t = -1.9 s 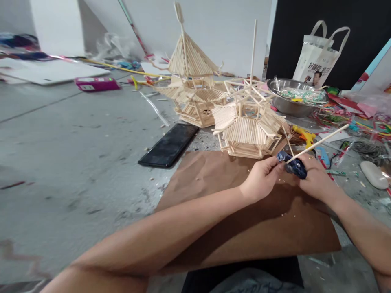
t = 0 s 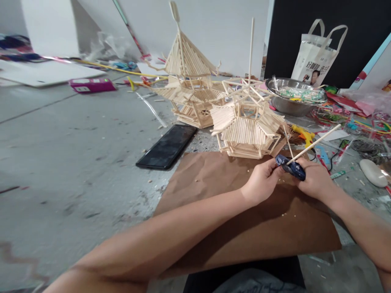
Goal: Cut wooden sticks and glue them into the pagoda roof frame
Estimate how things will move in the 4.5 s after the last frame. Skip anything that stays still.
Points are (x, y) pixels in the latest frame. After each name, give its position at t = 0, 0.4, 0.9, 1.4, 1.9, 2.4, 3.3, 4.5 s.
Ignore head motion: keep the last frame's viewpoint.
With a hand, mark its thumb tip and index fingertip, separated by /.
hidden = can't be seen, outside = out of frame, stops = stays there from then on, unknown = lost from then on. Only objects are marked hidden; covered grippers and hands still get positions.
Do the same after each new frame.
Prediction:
dark blue cutting pliers: (292, 167) (291, 165) (292, 167) (292, 169) (290, 166) (289, 167) (283, 163) (294, 170)
long thin wooden stick: (313, 145) (310, 142) (316, 148) (316, 149) (309, 143) (297, 141) (284, 142) (305, 155)
left hand: (207, 171)/(207, 177) (207, 170)/(209, 171) (215, 173)/(209, 182) (216, 176)/(208, 183) (212, 169)/(210, 173) (210, 167)/(205, 176) (202, 166)/(203, 171) (205, 160)/(206, 167)
right hand: (216, 180)/(214, 173) (216, 178)/(214, 170) (217, 180)/(210, 168) (215, 181)/(211, 172) (215, 179)/(213, 170) (217, 180)/(217, 180) (213, 177)/(216, 181) (215, 181)/(218, 170)

